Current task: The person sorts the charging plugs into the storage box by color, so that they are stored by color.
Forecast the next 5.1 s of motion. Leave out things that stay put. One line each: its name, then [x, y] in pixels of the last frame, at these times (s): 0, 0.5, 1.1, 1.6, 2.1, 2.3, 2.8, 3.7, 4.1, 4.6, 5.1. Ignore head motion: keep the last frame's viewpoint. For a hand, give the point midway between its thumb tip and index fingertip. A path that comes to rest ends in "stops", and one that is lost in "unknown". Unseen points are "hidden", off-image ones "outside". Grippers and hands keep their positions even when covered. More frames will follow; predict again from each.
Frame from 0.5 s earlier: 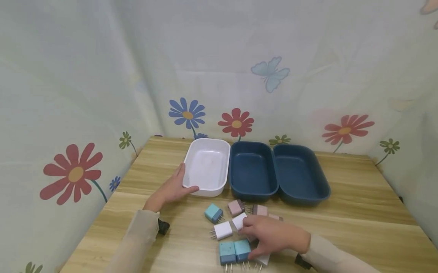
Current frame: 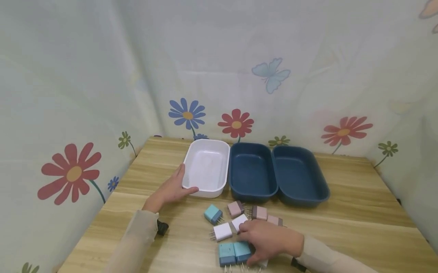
teal charging plug: [242, 251] [244, 240] [242, 206] [236, 186] [230, 174] [227, 171] [222, 169] [222, 164] [223, 162] [211, 167] [211, 167]
right hand: [237, 249] [240, 238] [238, 206] [232, 187] [225, 174] [223, 171] [217, 168] [217, 164] [218, 161] [225, 162] [227, 179]

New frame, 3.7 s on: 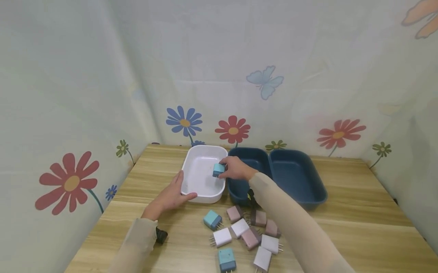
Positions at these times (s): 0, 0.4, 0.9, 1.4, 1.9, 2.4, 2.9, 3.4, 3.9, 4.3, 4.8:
teal charging plug: [219, 170] [219, 168] [207, 173] stops
teal charging plug: [227, 260] [227, 260] [227, 260] [227, 260] [227, 260] [227, 260] [227, 260] [228, 259] [228, 256] [229, 236] [229, 215]
right hand: [214, 170] [215, 167] [221, 168] [224, 185] [225, 214] [227, 242] [228, 254] [227, 256] [227, 251] [227, 233] [227, 214]

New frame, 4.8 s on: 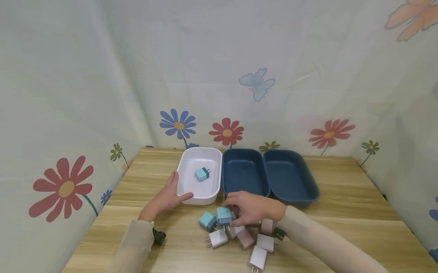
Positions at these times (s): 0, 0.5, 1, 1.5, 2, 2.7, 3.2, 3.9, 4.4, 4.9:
teal charging plug: [224, 215] [221, 199] [217, 186] [213, 181] [212, 179] [212, 177] [210, 182] stops
right hand: [222, 214] [218, 199] [214, 186] [211, 180] [210, 178] [210, 175] [215, 177] [213, 201] [211, 214] [207, 217]

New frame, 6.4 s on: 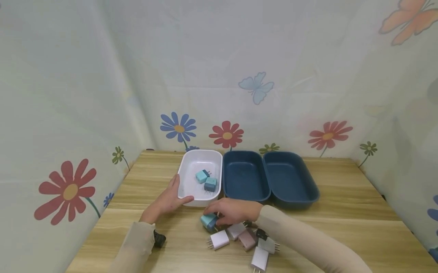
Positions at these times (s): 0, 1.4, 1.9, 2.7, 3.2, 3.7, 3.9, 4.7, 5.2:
teal charging plug: [209, 221] [219, 189] [214, 188] [208, 187] [206, 188] [201, 193] [196, 188] stops
right hand: [205, 218] [216, 189] [212, 186] [204, 186] [202, 186] [201, 186] [204, 183] [234, 175] [252, 178]

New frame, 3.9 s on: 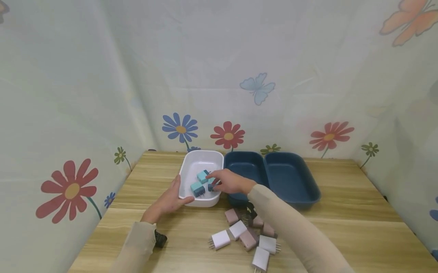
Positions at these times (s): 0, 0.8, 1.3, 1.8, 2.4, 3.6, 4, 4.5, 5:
white charging plug: [220, 240] [220, 240] [220, 240] [220, 240] [223, 238] [220, 232] [225, 218] [233, 198] [236, 187]
left hand: [183, 184] [184, 184] [204, 190] [222, 223] [221, 238] [220, 230] [223, 216] [231, 198] [233, 187]
right hand: [206, 183] [235, 175] [253, 178] [258, 184] stops

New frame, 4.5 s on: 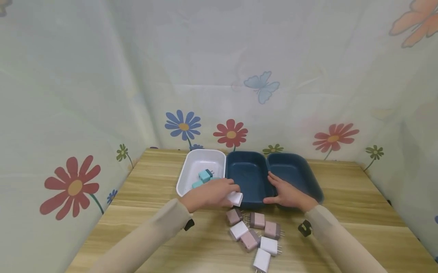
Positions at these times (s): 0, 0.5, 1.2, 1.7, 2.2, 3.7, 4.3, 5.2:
white charging plug: [235, 199] [238, 188] [239, 183] [239, 179] [239, 177] [240, 181] stops
left hand: [232, 198] [235, 187] [236, 183] [235, 179] [235, 177] [235, 191] [237, 208] [237, 227]

